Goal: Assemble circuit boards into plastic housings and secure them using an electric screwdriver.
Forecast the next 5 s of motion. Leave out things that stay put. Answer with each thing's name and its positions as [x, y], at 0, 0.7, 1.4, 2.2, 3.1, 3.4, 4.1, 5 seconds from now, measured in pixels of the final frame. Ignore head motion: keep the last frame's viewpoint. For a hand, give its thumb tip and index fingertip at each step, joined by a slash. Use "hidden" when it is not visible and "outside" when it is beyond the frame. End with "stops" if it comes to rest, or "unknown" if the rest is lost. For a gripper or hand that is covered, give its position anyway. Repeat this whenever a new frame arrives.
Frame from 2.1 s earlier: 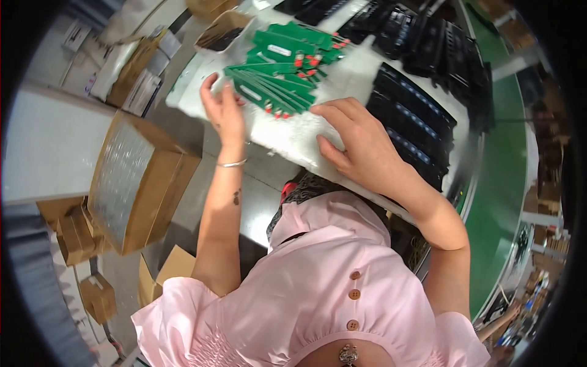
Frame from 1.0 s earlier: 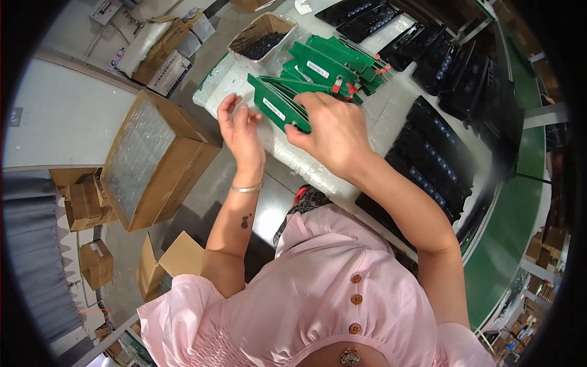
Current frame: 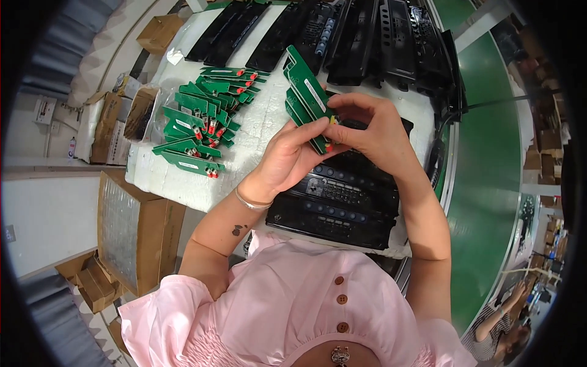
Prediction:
green circuit board: [310, 88] [356, 119] stops
green circuit board: hidden [278, 111] [278, 116] [360, 137] [351, 153] [352, 150] [354, 156] [354, 156]
green circuit board: hidden hidden hidden [275, 132] [266, 135] [277, 137] [358, 182] [342, 187]
left hand: [320, 117]/[332, 101] [281, 119]/[293, 99] [280, 119]/[291, 101] [287, 133]/[295, 112] [275, 133]/[285, 116] [284, 133]/[298, 118] [256, 130]/[267, 109] [249, 139]/[268, 120]
right hand: [330, 129]/[333, 110] [383, 140]/[380, 121] [384, 136]/[384, 125] [374, 167]/[381, 143] [378, 173]/[378, 159] [367, 173]/[372, 157] [378, 201]/[376, 177] [371, 208]/[368, 193]

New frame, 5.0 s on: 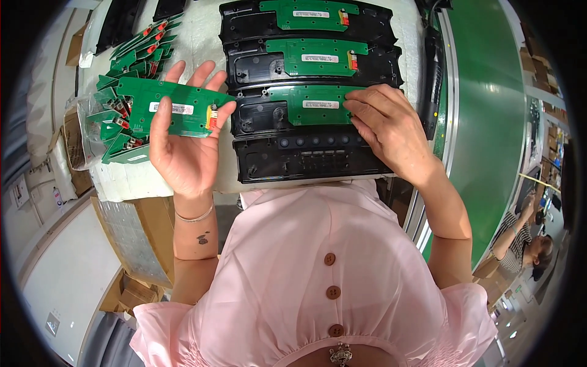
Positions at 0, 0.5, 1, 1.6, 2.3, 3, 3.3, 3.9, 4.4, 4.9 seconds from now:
green circuit board: [319, 105] [330, 113] [340, 121] stops
green circuit board: [172, 108] [286, 113] [318, 150] [321, 152] [326, 157] stops
black electric screwdriver: [432, 81] [432, 81] [432, 81] [432, 81] [429, 101] [431, 82] [448, 88] [473, 101] [498, 156] [496, 149]
handful of small black screws: hidden hidden hidden hidden hidden hidden [77, 131] [215, 91] [352, 79] [356, 80]
left hand: [162, 100]/[183, 63] [247, 96]/[281, 60] [262, 153]/[255, 140] [296, 170]/[292, 156] [71, 135]/[70, 130] [85, 109]/[91, 107] [70, 121]/[72, 115] [195, 53]/[217, 41] [358, 36]/[371, 52] [359, 34]/[370, 50]
right hand: [365, 122]/[355, 104] [323, 148]/[326, 114] [354, 170]/[347, 152] [361, 163]/[358, 151] [420, 123]/[419, 105] [431, 61]/[450, 49] [455, 74]/[455, 62] [473, 92]/[492, 73] unknown

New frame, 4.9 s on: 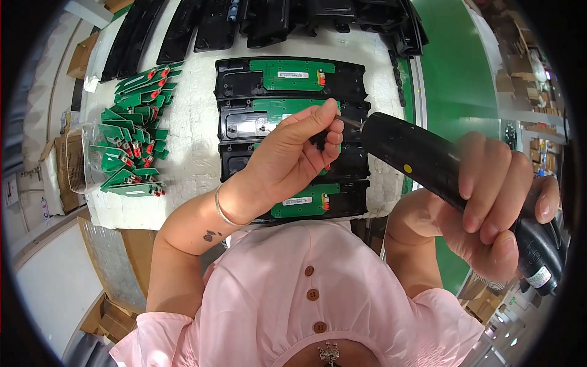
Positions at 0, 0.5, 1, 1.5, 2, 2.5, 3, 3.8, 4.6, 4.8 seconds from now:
black electric screwdriver: [459, 182] [409, 124] [371, 21] [354, 11] [351, 42] [344, 59] [349, 52] outside [345, 53] [378, 28]
handful of small black screws: [318, 139] [293, 112] [298, 125] [289, 115] [282, 114] [277, 111] [284, 114] [291, 122] [282, 117] [293, 122]
left hand: [323, 99]/[331, 112] [290, 75]/[302, 87] [297, 95]/[322, 97] [301, 95]/[312, 94] [285, 88]/[298, 87] [277, 82]/[291, 83] [282, 80]/[305, 88] [296, 95]/[312, 97] [277, 88]/[298, 90] [292, 90]/[320, 96]
right hand: [498, 253]/[540, 220] [486, 218]/[544, 176] [370, 9]/outside [345, 7]/outside [427, 66]/outside [442, 108]/[441, 12] [425, 73]/[426, 1] outside [434, 103]/[441, 5] [408, 34]/outside

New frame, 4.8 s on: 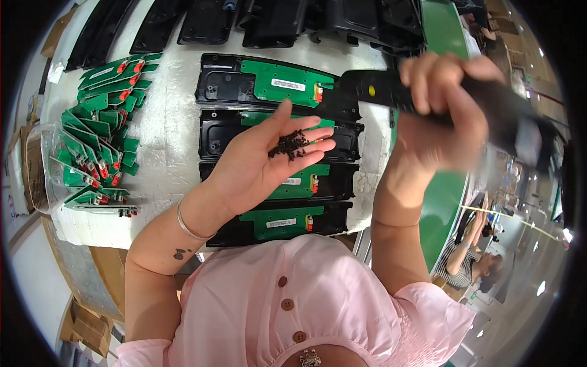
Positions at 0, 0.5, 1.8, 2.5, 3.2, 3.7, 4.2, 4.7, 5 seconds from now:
black electric screwdriver: [445, 101] [434, 69] [391, 14] outside [383, 34] outside outside [445, 123] [447, 128]
handful of small black screws: [290, 145] [289, 153] [293, 141] [272, 132] [279, 129] [279, 133] [264, 126] stops
left hand: [294, 109]/[322, 119] [304, 130]/[317, 135] [293, 110]/[318, 114] [286, 100]/[298, 96] [268, 80]/[308, 96] [295, 106]/[313, 111] [278, 94]/[291, 89] [266, 87]/[277, 86] [267, 85]/[282, 90]
right hand: [459, 103]/[480, 68] [424, 54]/[428, 39] outside outside [407, 40]/outside outside outside [504, 190]/[554, 124] [511, 194]/[554, 135]

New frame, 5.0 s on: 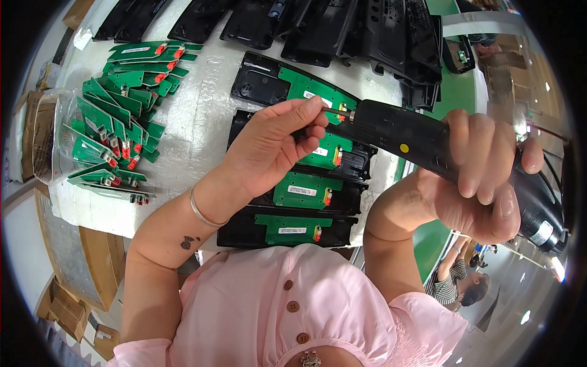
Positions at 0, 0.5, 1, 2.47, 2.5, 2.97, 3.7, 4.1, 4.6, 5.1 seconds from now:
black electric screwdriver: [459, 156] [429, 93] [409, 60] [399, 79] [400, 77] [457, 142] [430, 117] [421, 100] [459, 176] [450, 179]
handful of small black screws: [299, 134] [311, 149] [313, 147] [314, 152] [313, 150] [306, 148] [325, 172] [320, 168] [311, 157] [327, 174]
left hand: [307, 99]/[318, 106] [318, 112]/[343, 125] [335, 136]/[346, 139] [339, 143]/[351, 145] [339, 143]/[350, 145] [325, 122]/[333, 119] [334, 141]/[352, 153] [344, 155]/[355, 158] [329, 132]/[339, 131] [335, 138]/[350, 149]
right hand: [501, 204]/[533, 163] [441, 85]/[451, 53] [391, 45]/[394, 27] [381, 71]/[386, 42] [378, 69]/[382, 42] [472, 171]/[520, 135] [427, 102]/[444, 77] [402, 88]/[411, 66] [482, 198]/[517, 175] [463, 200]/[497, 176]

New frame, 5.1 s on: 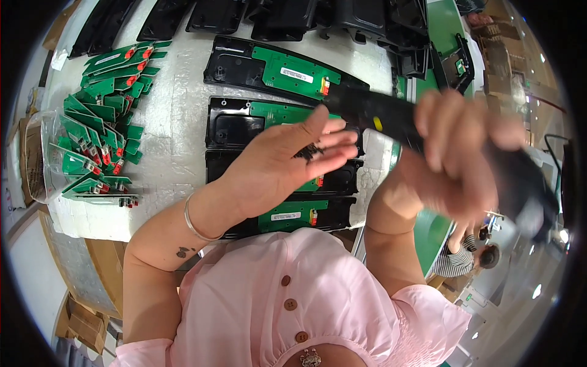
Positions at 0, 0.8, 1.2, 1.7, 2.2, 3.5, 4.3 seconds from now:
black electric screwdriver: [445, 139] [434, 90] [470, 208] [462, 238] [444, 229] [438, 148] [440, 227]
handful of small black screws: [309, 151] hidden hidden [322, 186] [288, 186] [281, 178] [300, 184]
left hand: [311, 111]/[333, 121] [338, 148]/[350, 137] [306, 106]/[314, 103] [334, 149]/[343, 160] [313, 162]/[318, 178] [287, 139]/[298, 160] [294, 145]/[322, 163]
right hand: [464, 165]/[502, 131] [408, 80]/[412, 69] [508, 220]/[532, 197] [485, 271]/[512, 251] [482, 269]/[508, 247] [433, 144]/[467, 114] [450, 252]/[501, 228]

